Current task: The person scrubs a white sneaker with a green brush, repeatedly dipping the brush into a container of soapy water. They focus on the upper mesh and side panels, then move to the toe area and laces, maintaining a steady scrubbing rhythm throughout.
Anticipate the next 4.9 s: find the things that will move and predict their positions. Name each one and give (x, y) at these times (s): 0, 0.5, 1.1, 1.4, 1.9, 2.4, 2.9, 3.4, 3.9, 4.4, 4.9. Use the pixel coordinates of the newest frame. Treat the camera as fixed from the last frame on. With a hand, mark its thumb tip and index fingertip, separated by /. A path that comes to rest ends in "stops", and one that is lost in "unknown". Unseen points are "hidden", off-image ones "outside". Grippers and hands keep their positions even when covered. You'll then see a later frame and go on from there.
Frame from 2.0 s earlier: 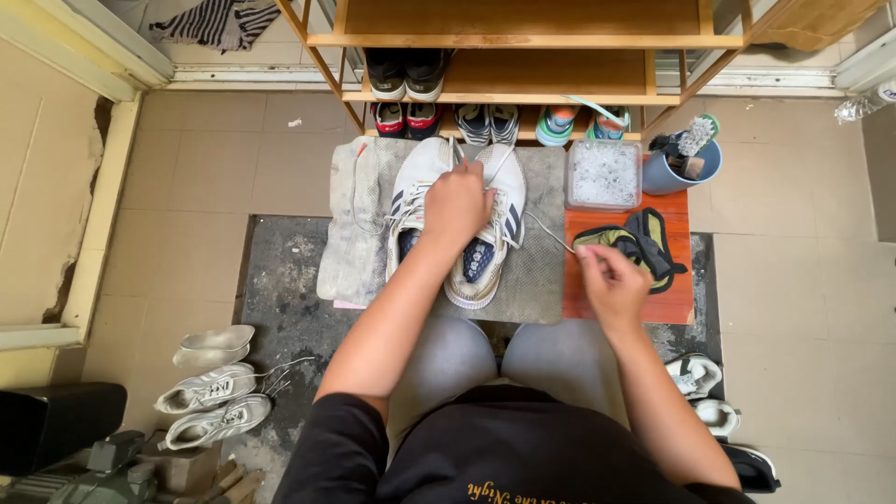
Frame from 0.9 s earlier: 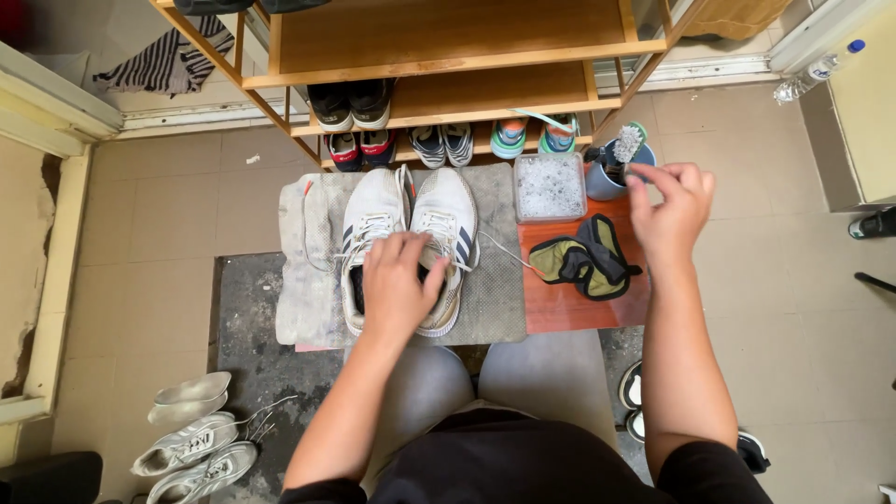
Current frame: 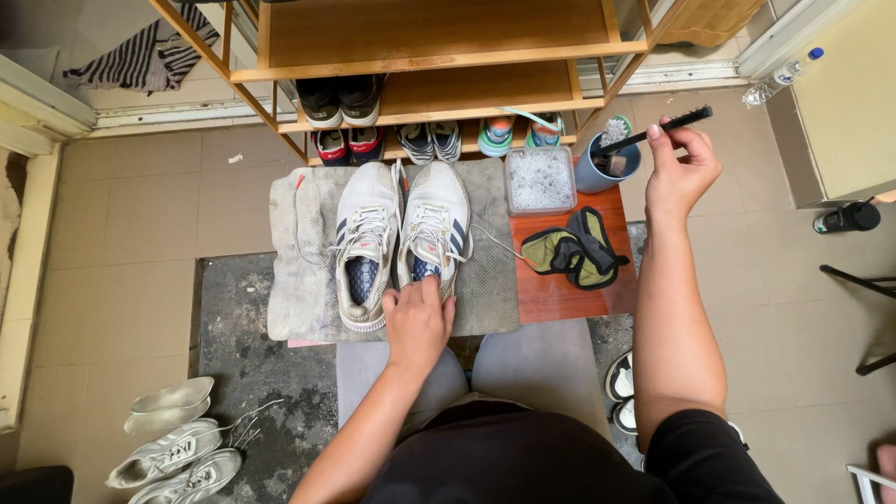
white sneaker with navy stripes: (435, 232) (434, 231) (435, 233) (456, 217) (448, 222) (439, 222) (450, 231) (455, 238) stops
green scrub brush: (613, 136) (613, 136) (619, 137) (674, 109) (536, 221) (469, 327) (546, 201) (555, 182) (543, 185) (549, 182) (550, 187)
thin black brush: (652, 132) (616, 157) (587, 145) stops
left hand: (449, 302)/(435, 287) (452, 304)/(434, 297) (451, 304)/(438, 299) (458, 288)/(436, 280) (447, 284)/(436, 276) (414, 264)/(431, 270) (431, 268)/(440, 266) (411, 272)/(425, 275) (425, 267)/(432, 283) (433, 262)/(433, 274) (436, 265)/(433, 273)
right hand: (649, 125)/(657, 128) (602, 160)/(614, 150) (610, 145)/(619, 134) (689, 105)/(691, 97) (510, 237)/(515, 204) (464, 341)/(451, 321) (555, 218)/(550, 187) (567, 198)/(575, 193) (562, 190)/(568, 196) (577, 185)/(564, 185) (576, 189)/(563, 185)

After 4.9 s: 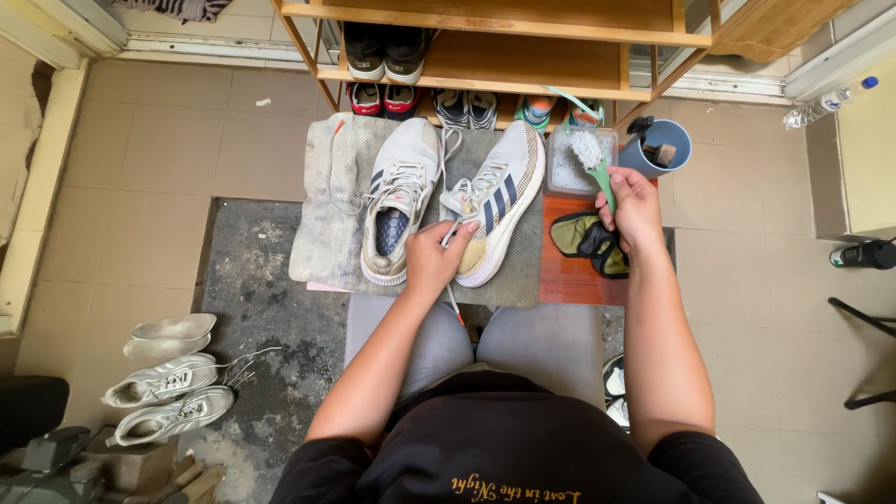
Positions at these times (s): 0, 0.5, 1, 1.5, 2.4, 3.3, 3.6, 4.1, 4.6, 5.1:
green scrub brush: (596, 167) (569, 182) (529, 196) (522, 205) (520, 196) (528, 194) (516, 211) (489, 230) (516, 179) (487, 211)
left hand: (470, 227)/(465, 236) (464, 224)/(463, 241) (464, 223)/(463, 239) (464, 225)/(462, 240) (463, 225)/(463, 239) (463, 224)/(463, 239) (463, 224)/(462, 240) (462, 225)/(461, 242) (453, 222)/(450, 247) (443, 220)/(455, 229)
right hand: (619, 175)/(605, 169) (584, 185)/(581, 179) (517, 196)/(548, 186) (501, 211)/(533, 193) (500, 202)/(528, 186) (520, 192)/(555, 193) (510, 221)/(547, 222) (498, 240)/(481, 217) (523, 196)/(517, 173) (495, 222)/(485, 206)

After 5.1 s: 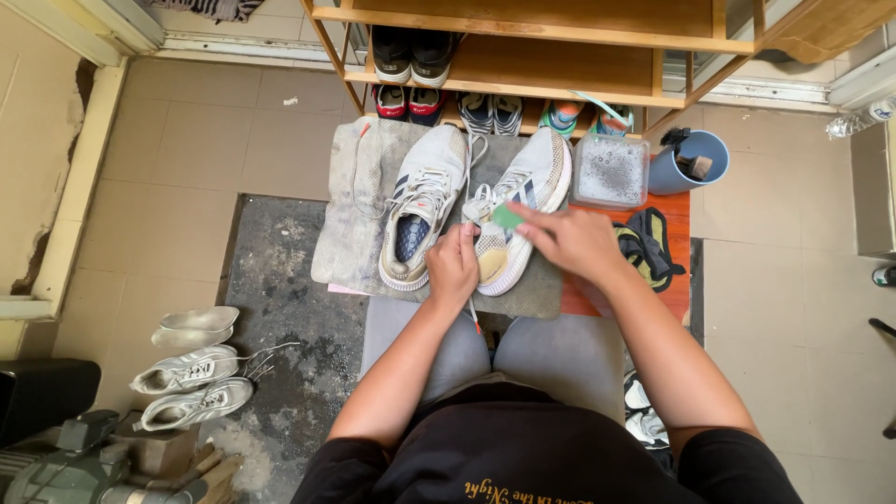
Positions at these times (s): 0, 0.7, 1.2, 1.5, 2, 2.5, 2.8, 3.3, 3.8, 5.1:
green scrub brush: (511, 218) (517, 196) (523, 201) (529, 206) (502, 250) (507, 245) (508, 244) (510, 228) (515, 216) (501, 234)
left hand: (466, 226)/(477, 235) (471, 231)/(477, 244) (467, 228)/(475, 237) (468, 228)/(477, 236) (466, 227)/(478, 239) (469, 229)/(482, 240) (464, 232)/(480, 241) (455, 239)/(471, 246) stops
right hand: (520, 230)/(509, 212) (522, 210)/(518, 193) (532, 217)/(523, 194) (539, 223)/(529, 200) (507, 257)/(494, 241) (497, 244)/(497, 240) (487, 245)/(505, 234) (485, 222)/(522, 219) (491, 220)/(535, 208) (505, 243)/(498, 225)

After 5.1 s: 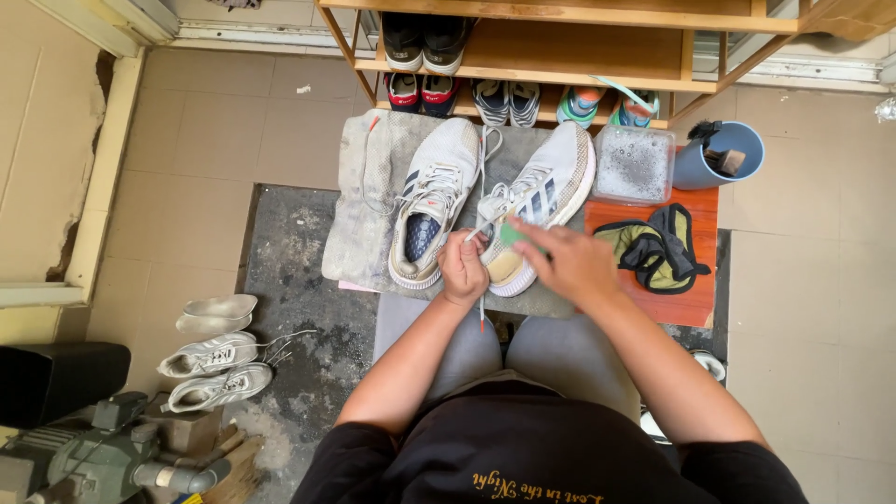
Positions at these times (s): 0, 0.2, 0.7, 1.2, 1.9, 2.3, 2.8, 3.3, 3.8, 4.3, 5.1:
green scrub brush: (514, 235) (502, 258) (504, 253) (543, 213) (637, 159) (628, 173) (648, 154) (648, 167) (524, 230) (558, 201) (554, 202)
left hand: (462, 239)/(479, 249) (461, 239)/(479, 248) (463, 237)/(480, 244) (480, 238)/(492, 243) (530, 244)/(520, 223) (536, 258)/(516, 246) (530, 246)/(507, 241) (522, 263)/(502, 235) (529, 265)/(511, 238) (529, 267)/(512, 239) (532, 268)/(517, 228)
right hand: (518, 244)/(511, 226) (504, 269)/(493, 250) (508, 264)/(494, 242) (541, 227)/(538, 198) (635, 180)/(652, 159) (640, 178)/(636, 181) (657, 162)/(660, 165) (644, 186)/(675, 177) (533, 232)/(539, 224) (547, 201)/(565, 187) (524, 225)/(556, 181)

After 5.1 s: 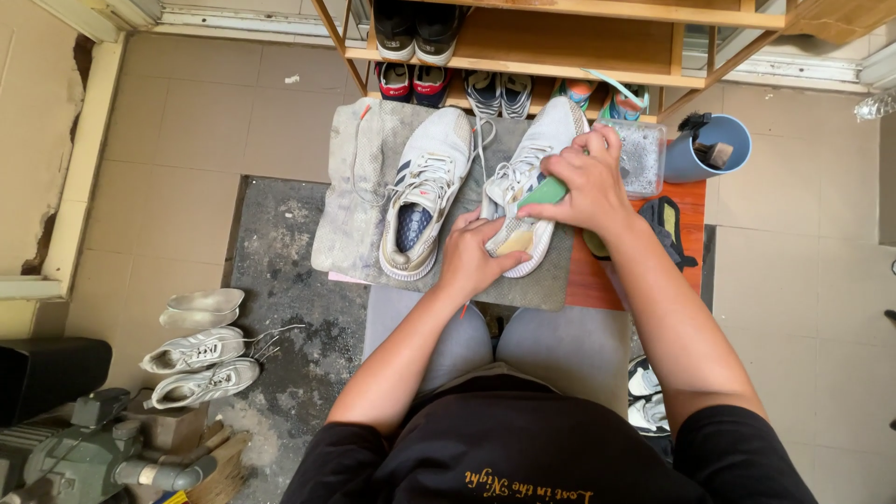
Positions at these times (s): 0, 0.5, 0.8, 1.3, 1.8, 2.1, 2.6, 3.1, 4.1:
green scrub brush: (546, 195) (529, 208) (532, 207) (529, 209) (537, 193) (536, 192) (532, 189) (513, 211) (538, 182)
left hand: (524, 261)/(509, 220) (521, 260)/(508, 223) (521, 263)/(511, 225) (519, 260)/(506, 226) (522, 258)/(505, 228) (521, 256)/(504, 230) (518, 253)/(499, 227) (516, 253)/(498, 230) (521, 254)/(498, 236)
right hand: (517, 218)/(549, 174) (500, 229)/(525, 182) (496, 223)/(539, 196) (489, 238)/(530, 203) (498, 211)/(542, 175) (498, 210)/(543, 176) (493, 201)/(538, 174) (479, 241)/(517, 203) (498, 197)/(548, 176)

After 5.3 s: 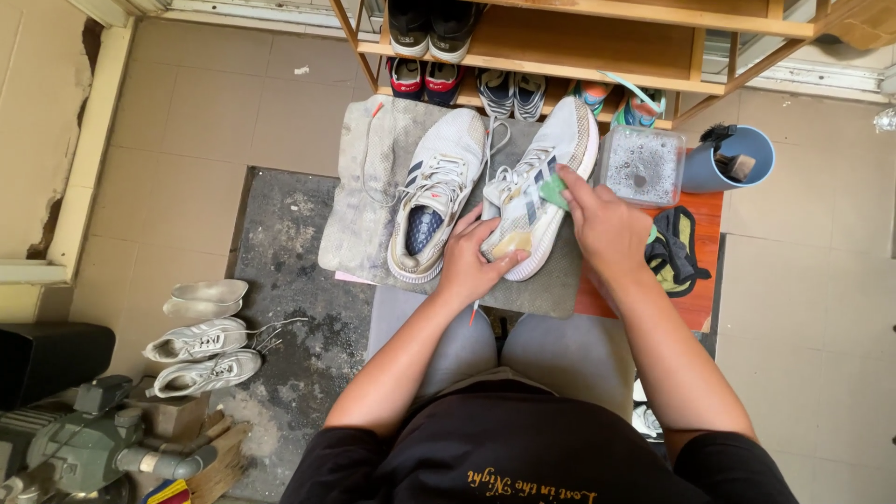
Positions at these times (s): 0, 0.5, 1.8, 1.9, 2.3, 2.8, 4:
green scrub brush: (556, 192) (537, 231) (567, 202) (533, 250) (540, 252) (575, 199) (546, 222)
left hand: (525, 257)/(504, 223) (521, 254)/(504, 221) (512, 240)/(496, 219) (512, 241)/(490, 207) (517, 245)/(481, 219) (507, 244)/(480, 220) (482, 243)/(474, 221)
right hand: (566, 195)/(560, 170) (540, 242)/(530, 218) (566, 215)/(564, 185) (540, 261)/(524, 237) (543, 262)/(529, 237) (577, 213)/(576, 182) (549, 235)/(553, 213)

